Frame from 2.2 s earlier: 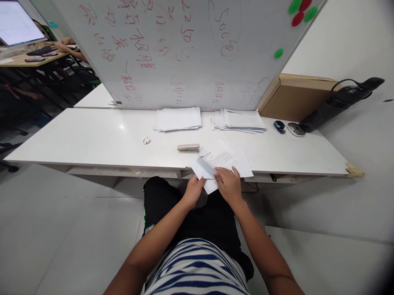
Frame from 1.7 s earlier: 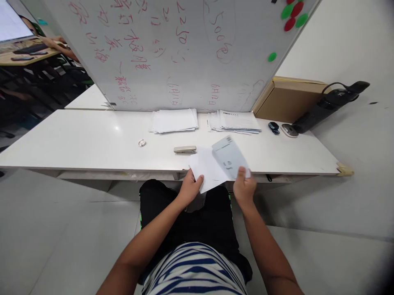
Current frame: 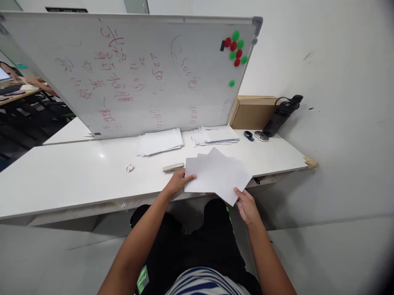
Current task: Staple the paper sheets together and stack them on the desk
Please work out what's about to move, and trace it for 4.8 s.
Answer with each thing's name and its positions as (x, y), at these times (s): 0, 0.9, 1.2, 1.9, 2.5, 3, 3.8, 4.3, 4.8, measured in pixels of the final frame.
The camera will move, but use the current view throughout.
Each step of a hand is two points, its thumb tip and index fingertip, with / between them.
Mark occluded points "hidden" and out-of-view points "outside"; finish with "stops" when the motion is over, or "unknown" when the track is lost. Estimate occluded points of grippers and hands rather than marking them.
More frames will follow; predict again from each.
blank white paper sheets: (217, 174) (182, 172) (179, 174) (181, 176) (212, 212) (211, 185) (202, 186) (202, 187) (200, 190)
left hand: (197, 177)/(196, 175) (163, 177)/(162, 171) (162, 176)/(162, 170) (169, 174)/(168, 167) (198, 208)/(198, 205) (180, 160)/(180, 162) (176, 162)/(181, 165) (179, 163)/(180, 166) (185, 150)/(183, 150)
right hand: (236, 187)/(235, 184) (196, 170)/(198, 162) (196, 171)/(196, 164) (196, 170)/(194, 166) (224, 217)/(220, 211) (221, 191)/(221, 190) (213, 191)/(214, 191) stops

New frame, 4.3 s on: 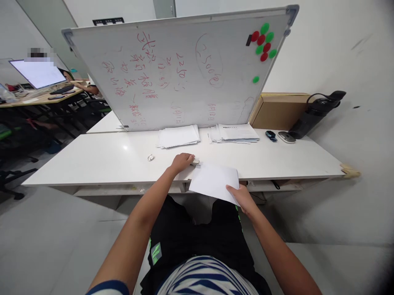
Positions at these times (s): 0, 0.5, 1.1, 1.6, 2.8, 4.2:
blank white paper sheets: (215, 181) (213, 184) (213, 183) (212, 184) (214, 185) (224, 170)
left hand: (194, 156)/(195, 160) (201, 144)/(199, 145) (207, 148)/(203, 146) (207, 153)/(202, 149) (208, 155)/(203, 150) unknown

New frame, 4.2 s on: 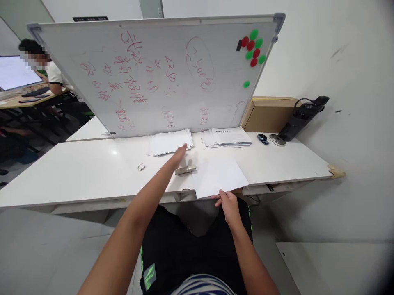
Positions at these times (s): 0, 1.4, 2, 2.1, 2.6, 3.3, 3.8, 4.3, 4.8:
blank white paper sheets: (220, 177) (239, 171) (222, 163) (207, 150) (171, 141) stops
right hand: (219, 188)/(218, 196) (230, 187)/(223, 197) (216, 176)/(215, 184) (203, 163)/(205, 169) (169, 142)/(166, 146) (225, 145)/(225, 138) (225, 146)/(227, 141) (228, 146)/(226, 145) (227, 145)/(228, 147)

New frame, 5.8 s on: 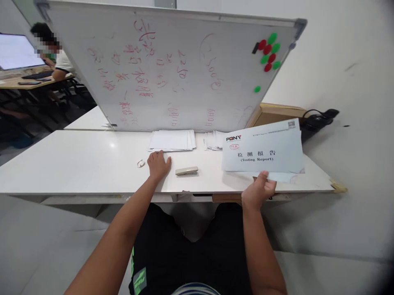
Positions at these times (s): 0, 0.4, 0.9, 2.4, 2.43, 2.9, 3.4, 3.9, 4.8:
printed PONY report sheets: (263, 151) (272, 163) (231, 188) (221, 171) (221, 171) (222, 173) (220, 169) (219, 168) (228, 171)
left hand: (170, 157)/(163, 151) (185, 160)/(189, 155) (214, 182)/(215, 181) (205, 174)/(217, 171) (205, 174)/(217, 170) (205, 170)/(211, 167) (205, 166)/(205, 166) (205, 166)/(205, 166) (203, 160)/(205, 163)
right hand: (267, 172)/(263, 169) (260, 186)/(259, 180) (222, 207)/(217, 194) (231, 150)/(229, 146) (232, 150)/(229, 147) (230, 149)/(229, 149) (229, 147)/(230, 149) (229, 147)/(230, 150) (246, 186)/(249, 184)

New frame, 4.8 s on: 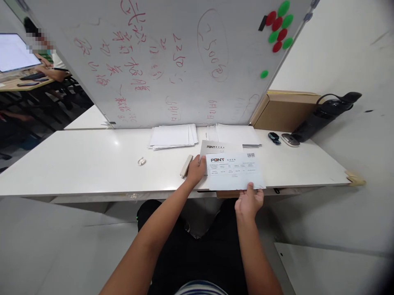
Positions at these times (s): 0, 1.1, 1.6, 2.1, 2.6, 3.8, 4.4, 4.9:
printed PONY report sheets: (231, 168) (227, 163) (224, 163) (216, 161) (233, 148) (215, 164) stops
left hand: (204, 157)/(207, 159) (211, 165)/(210, 161) (212, 170)/(211, 164) (205, 164)/(204, 161) (187, 158)/(186, 155) (185, 163)/(184, 156) (184, 161)/(184, 154) (192, 144)/(186, 144)
right hand: (251, 183)/(255, 180) (246, 164)/(248, 153) (233, 168)/(232, 163) (226, 171)/(223, 166) (240, 159)/(239, 156) (227, 164)/(226, 163) (226, 164)/(226, 162) (228, 162)/(228, 160)

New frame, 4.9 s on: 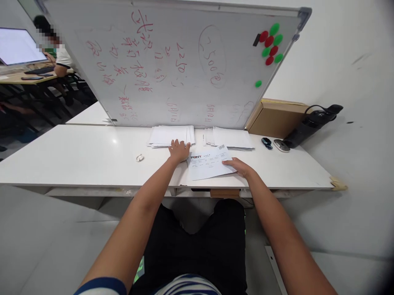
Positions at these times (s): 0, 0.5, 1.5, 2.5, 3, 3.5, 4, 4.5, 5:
printed PONY report sheets: (211, 162) (211, 164) (211, 165) (211, 165) (209, 164) (224, 155) (223, 152) (224, 150) (222, 154)
left hand: (189, 143)/(184, 143) (189, 144)/(183, 144) (191, 148)/(184, 144) (190, 147)/(186, 140) (176, 138)/(179, 137) (179, 156)/(167, 148) (177, 157)/(168, 150) (176, 157)/(171, 151) (177, 158)/(177, 156)
right hand: (222, 162)/(223, 161) (222, 162)/(224, 161) (221, 163)/(224, 161) (220, 164)/(220, 163) (221, 165)/(220, 163) (235, 154)/(236, 153) (232, 147)/(232, 145) (234, 145)/(235, 144) (234, 150)/(235, 150)

